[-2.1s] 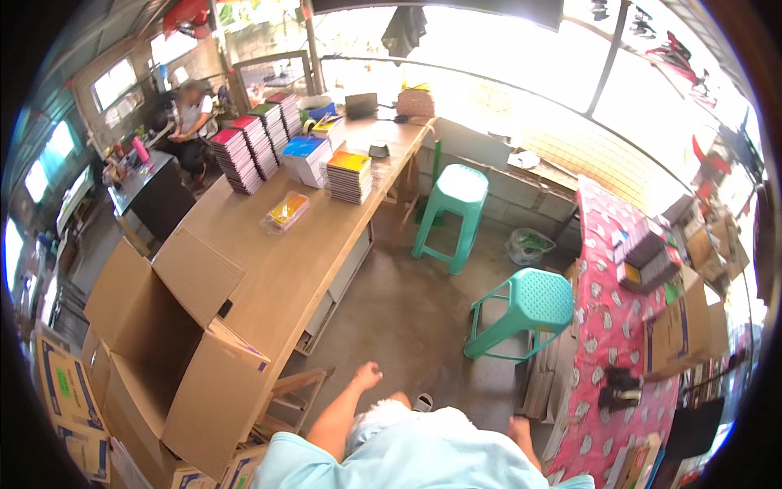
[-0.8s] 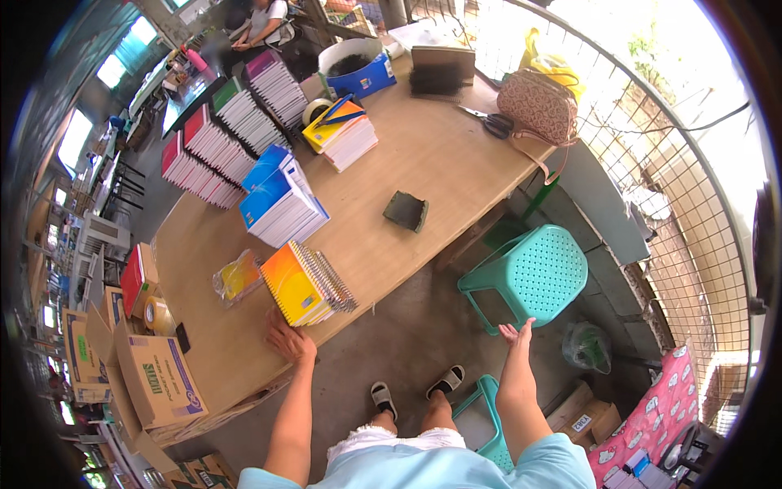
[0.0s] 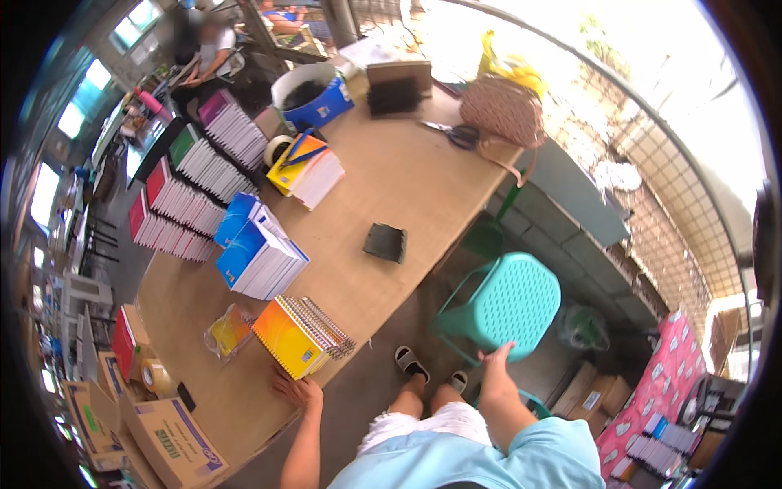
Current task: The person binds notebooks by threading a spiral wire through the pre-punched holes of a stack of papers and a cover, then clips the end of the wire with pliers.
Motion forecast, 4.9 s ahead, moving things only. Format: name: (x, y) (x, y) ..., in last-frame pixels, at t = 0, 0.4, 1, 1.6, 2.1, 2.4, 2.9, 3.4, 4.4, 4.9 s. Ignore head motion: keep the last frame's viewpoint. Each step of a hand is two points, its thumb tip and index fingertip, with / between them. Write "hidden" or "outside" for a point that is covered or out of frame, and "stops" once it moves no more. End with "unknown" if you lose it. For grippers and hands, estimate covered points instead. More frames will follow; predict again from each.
teal plastic stool: (506, 306) (481, 320) (488, 270) hidden hidden hidden hidden hidden hidden hidden
dark rubber pad: (385, 242) (385, 242) (385, 242) (385, 242) (391, 234) (407, 158) (445, 138) stops
stack of unbound yellow notebooks: (307, 172) (307, 172) (307, 172) (307, 172) (307, 172) (307, 172) (301, 169) (327, 194) stops
cardboard holder of black spiral coils: (397, 89) (397, 89) (397, 89) (397, 89) (397, 89) (397, 89) (397, 89) (397, 89) (388, 86) (392, 110)
left hand: (297, 369)/(275, 361) (302, 366)/(285, 357) (305, 373)/(282, 377) (286, 389)/(268, 397) (312, 417)/(290, 445) (358, 266)/(337, 260) (317, 199)/(293, 189) (348, 238)/(326, 228) (286, 205)/(286, 204) (291, 210)/(284, 208)
right hand: (515, 337)/(500, 350) (480, 331)/(489, 322) (428, 219)/(422, 194) (431, 217)/(426, 181) (408, 253)/(371, 240) (401, 179)/(391, 159) (320, 135)/(313, 153) (351, 158)/(339, 174) (386, 68)/(383, 56) (399, 134)/(388, 109)

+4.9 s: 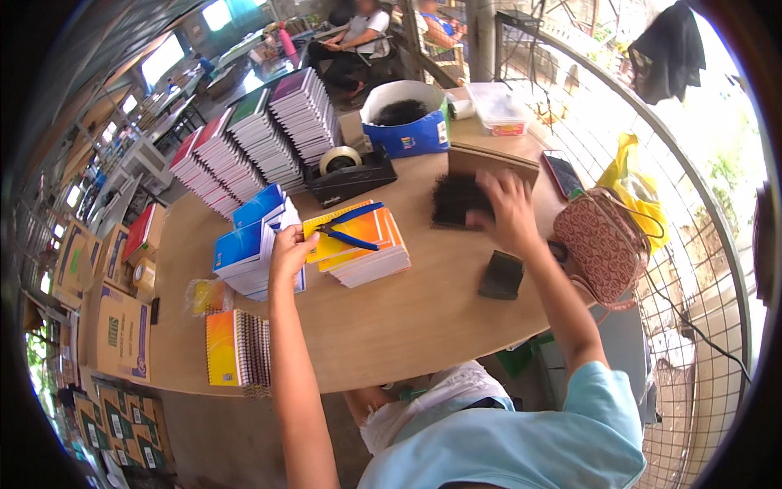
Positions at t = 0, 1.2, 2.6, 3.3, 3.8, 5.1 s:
blue-handled pliers: (345, 226) (457, 259) (464, 257) stops
yellow-orange notebook: (336, 236) (378, 324) (391, 321) stops
left hand: (318, 235)/(314, 228) (351, 336)/(349, 321) (387, 319)/(371, 317) (390, 324)/(374, 322) (389, 323)/(373, 321) (398, 320)/(368, 319)
right hand: (474, 221)/(477, 186) (465, 267)/(469, 251) (457, 196)/(448, 188) (434, 310)/(426, 308) (427, 314)/(423, 308) (433, 316)/(427, 309)

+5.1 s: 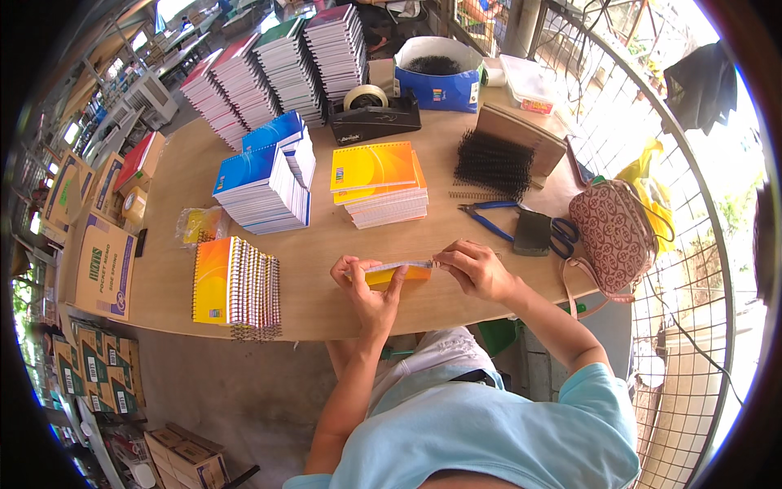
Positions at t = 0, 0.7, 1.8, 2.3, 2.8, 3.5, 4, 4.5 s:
dark rubber pad: (532, 232) (532, 232) (532, 232) (532, 232) (499, 234) (433, 256) (416, 269) (398, 269)
yellow-orange notebook: (396, 273) (395, 272) (389, 273) (395, 276) (402, 282) (405, 287) (404, 288) (402, 293)
black spiral wire: (445, 262) (461, 260) (455, 266) (444, 275) (463, 273) (455, 281) (438, 285) (425, 294)
left hand: (408, 268)/(376, 264) (407, 267)/(375, 264) (411, 272)/(390, 267) (410, 277)/(389, 270) (409, 280)/(384, 269) (419, 286)/(384, 271) (414, 285)/(377, 267) (377, 278)/(356, 260)
right hand: (445, 270)/(441, 261) (432, 272)/(433, 259) (430, 272)/(427, 258) (435, 279)/(428, 247) (509, 243)/(491, 225) (434, 264)/(431, 257) (423, 264)/(412, 263) (407, 265)/(405, 264)

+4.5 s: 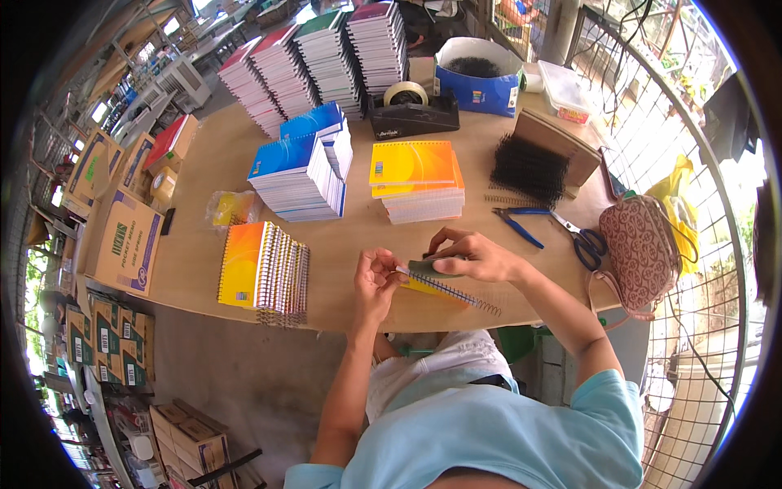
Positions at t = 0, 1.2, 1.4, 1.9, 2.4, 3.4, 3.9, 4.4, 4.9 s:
dark rubber pad: (431, 267) (426, 261) (426, 261) (426, 261) (426, 261) (426, 261) (412, 269) (490, 248) (490, 248)
blue-handled pliers: (519, 220) (517, 225) (508, 231) (447, 246) (475, 232) (518, 248) (540, 252) stops
yellow-orange notebook: (431, 291) (438, 294) (437, 296) (436, 304) (400, 291) (237, 276) (238, 267) stops
yellow-orange notebook: (412, 164) (412, 164) (412, 164) (412, 164) (412, 164) (412, 164) (412, 164) (394, 163) (416, 266)
black spiral wire: (453, 293) (446, 275) (447, 277) (450, 284) (420, 271) (259, 265) stops
left hand: (407, 274)/(388, 254) (405, 274)/(378, 242) (409, 276)/(380, 243) (412, 281)/(383, 244) (394, 292)/(357, 270) (258, 208)/(263, 212) (259, 206)/(266, 190) (380, 156)/(361, 154) (379, 268)/(377, 246)
right hand: (440, 264)/(437, 263) (513, 236)/(521, 216) (501, 246)/(505, 222) (452, 265)/(439, 248) (464, 254)/(466, 245) (516, 253)/(527, 231) (450, 295)/(440, 265) (502, 243)/(499, 224) (516, 212)/(507, 202)

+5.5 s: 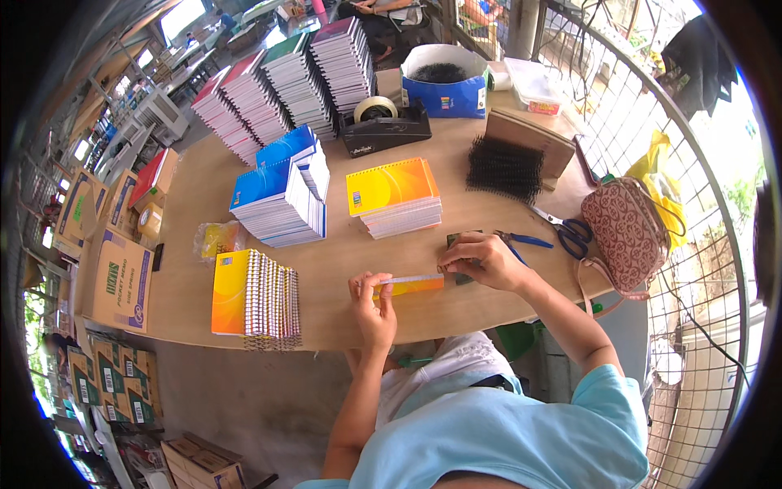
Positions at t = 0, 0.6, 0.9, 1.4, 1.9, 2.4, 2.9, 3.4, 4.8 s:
dark rubber pad: (462, 254) (462, 254) (462, 254) (471, 244) (462, 261) (449, 276) (422, 276) (419, 266) (475, 244)
blue-handled pliers: (519, 242) (519, 242) (519, 242) (519, 242) (519, 242) (519, 242) (519, 242) (519, 242) (429, 238)
yellow-orange notebook: (409, 285) (409, 287) (409, 287) (409, 292) (420, 294) (429, 294) (430, 294) (437, 302) (420, 310)
black spiral wire: (459, 263) (456, 278) (450, 278) (475, 287) (482, 295) (471, 291) (449, 299) (451, 292) (429, 290)
left hand: (392, 282)/(387, 277) (391, 286)/(388, 283) (393, 287)/(391, 284) (416, 294)/(385, 283) (429, 291)/(393, 279) (437, 292)/(400, 277) (404, 286)/(377, 263) (408, 288)/(378, 262) (393, 289)/(356, 255)
right hand: (452, 270)/(447, 263) (447, 286)/(443, 270) (440, 289)/(443, 274) (483, 272)/(459, 250) (463, 264)/(455, 264) (460, 264)/(444, 266) (437, 273)/(436, 267) (432, 267)/(432, 270) (430, 270)/(404, 262)

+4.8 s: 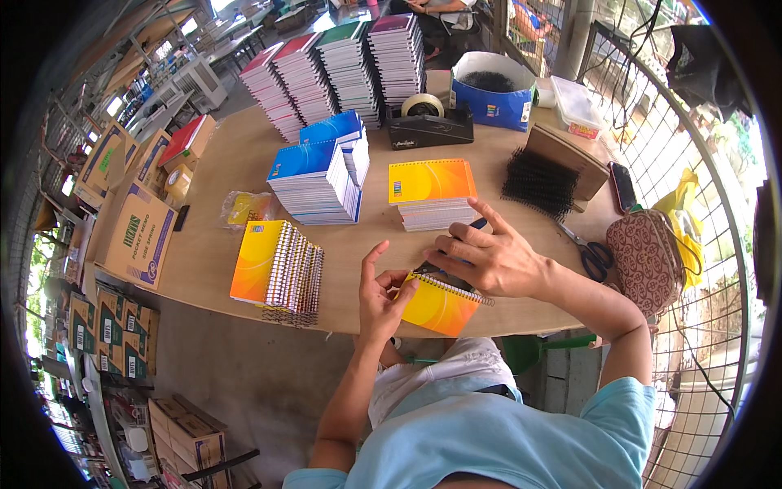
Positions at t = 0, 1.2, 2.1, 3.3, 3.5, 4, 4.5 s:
dark rubber pad: (434, 269) (434, 269) (434, 269) (434, 269) (434, 269) (503, 257) (479, 269)
blue-handled pliers: (464, 236) (553, 267) stops
yellow-orange notebook: (440, 307) (253, 257) stops
yellow-orange notebook: (429, 180) (429, 180) (416, 257) (430, 283) (430, 285) (424, 291) (434, 291)
black spiral wire: (452, 289) (272, 266) stops
black spiral wire: hidden hidden hidden (475, 276) (474, 278) (491, 286) (487, 302)
left hand: (417, 282)/(386, 244) (299, 262)/(267, 241) (380, 258)/(388, 234) (421, 281)/(415, 276) (423, 282)/(417, 278) (424, 291)/(406, 277) (441, 292)/(412, 277)
right hand: (459, 268)/(436, 256) (477, 296)/(480, 260) (544, 204)/(534, 184) (468, 284)/(467, 270) (464, 286)/(467, 278) (522, 264)/(480, 254) (476, 286)/(470, 276)

